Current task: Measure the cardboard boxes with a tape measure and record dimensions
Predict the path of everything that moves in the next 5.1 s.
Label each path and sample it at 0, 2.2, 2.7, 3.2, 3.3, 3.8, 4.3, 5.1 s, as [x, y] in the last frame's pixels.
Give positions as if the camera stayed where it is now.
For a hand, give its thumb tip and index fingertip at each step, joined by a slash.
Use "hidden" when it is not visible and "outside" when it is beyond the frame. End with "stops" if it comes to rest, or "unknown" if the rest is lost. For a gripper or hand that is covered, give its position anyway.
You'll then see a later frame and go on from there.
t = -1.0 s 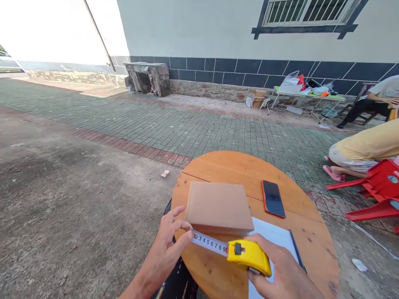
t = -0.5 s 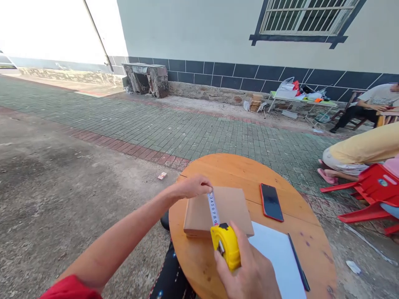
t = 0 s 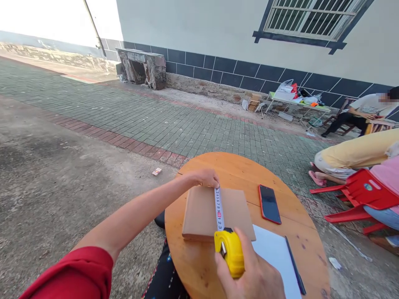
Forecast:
yellow tape measure: [229, 252] [223, 272] [223, 272] [248, 288] outside outside [217, 265] [225, 274]
left hand: [216, 188]/[216, 190] [214, 189]/[220, 193] [214, 188]/[220, 192] [211, 193]/[213, 190] [206, 226]/[208, 218] outside/[211, 275] [183, 274]/[180, 250] [192, 220]/[194, 210]

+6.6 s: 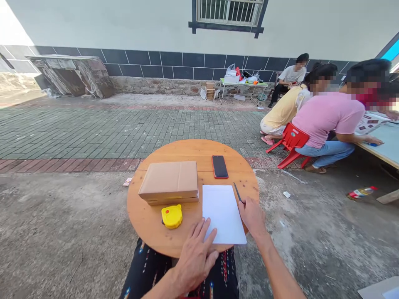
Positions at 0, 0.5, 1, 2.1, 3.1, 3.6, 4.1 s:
black pen: [239, 194] [268, 213] [271, 209] [226, 196] [222, 198] stops
left hand: [212, 255]/[218, 232] [219, 253]/[220, 236] [218, 251]/[222, 235] [216, 234]/[218, 218] [213, 233]/[215, 213] stops
right hand: [243, 203]/[241, 205] [273, 229]/[266, 215] [280, 214]/[274, 209] [213, 189]/[213, 193] [212, 191]/[210, 194] stops

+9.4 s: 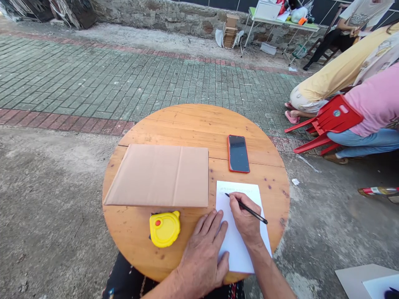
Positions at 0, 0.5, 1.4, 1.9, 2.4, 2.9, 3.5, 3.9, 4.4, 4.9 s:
black pen: [246, 208] [247, 209] [249, 208] [248, 208] [248, 208] [256, 210] [251, 223] [247, 223] [238, 221] [238, 221]
right hand: [234, 196]/[230, 198] [233, 197]/[229, 198] [235, 196]/[232, 197] [235, 196]/[231, 197] [235, 196]/[231, 198] [240, 197]/[237, 198] [247, 212]/[241, 201] [253, 213]/[239, 204] [255, 222]/[251, 211] [255, 223]/[252, 212]

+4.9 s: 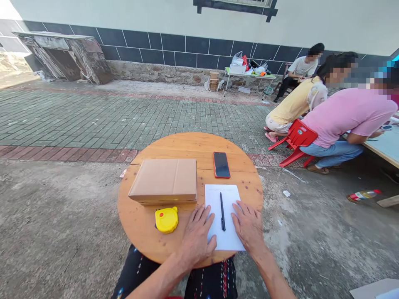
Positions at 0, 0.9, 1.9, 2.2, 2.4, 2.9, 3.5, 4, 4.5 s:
yellow tape measure: [166, 219] [166, 219] [218, 215] [211, 199] [206, 190] [214, 211] [212, 205] [213, 259] outside
brown cardboard box: [165, 181] [165, 181] [165, 181] [168, 182] [167, 182] [164, 201] [169, 197] [171, 194] [171, 194]
left hand: [213, 238]/[215, 217] [140, 241]/[143, 225] [123, 205]/[128, 192] [129, 192]/[133, 183] [132, 186]/[138, 179] [121, 218]/[127, 200] [141, 215]/[140, 200] [144, 271]/[154, 257] outside
right hand: [235, 213]/[233, 205] [173, 237]/[177, 217] [226, 222]/[215, 207] [218, 199]/[212, 187] [210, 191]/[207, 181] [223, 211]/[215, 197] [219, 205]/[214, 194] [217, 297]/[205, 241] outside

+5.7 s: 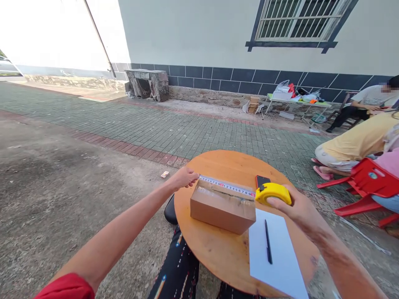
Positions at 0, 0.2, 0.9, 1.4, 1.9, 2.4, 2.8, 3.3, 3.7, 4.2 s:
yellow tape measure: [273, 194] [273, 194] [277, 197] [276, 197] [276, 198] [289, 202] [283, 275] [257, 266] [249, 264] [248, 269]
left hand: [199, 176]/[195, 181] [200, 178]/[195, 182] [208, 179]/[199, 186] [209, 177]/[201, 182] [209, 178]/[202, 183] [207, 169]/[202, 172] [238, 178]/[235, 180] [250, 184]/[249, 187] [252, 187]/[251, 191] [254, 190]/[254, 195]
right hand: [267, 197]/[268, 191] [267, 196]/[268, 193] [272, 202]/[272, 198] [270, 203]/[272, 197] [269, 204]/[272, 197] [280, 208]/[286, 200] [265, 282]/[280, 255] [243, 256]/[265, 236] [234, 257]/[258, 236] [235, 261]/[257, 241]

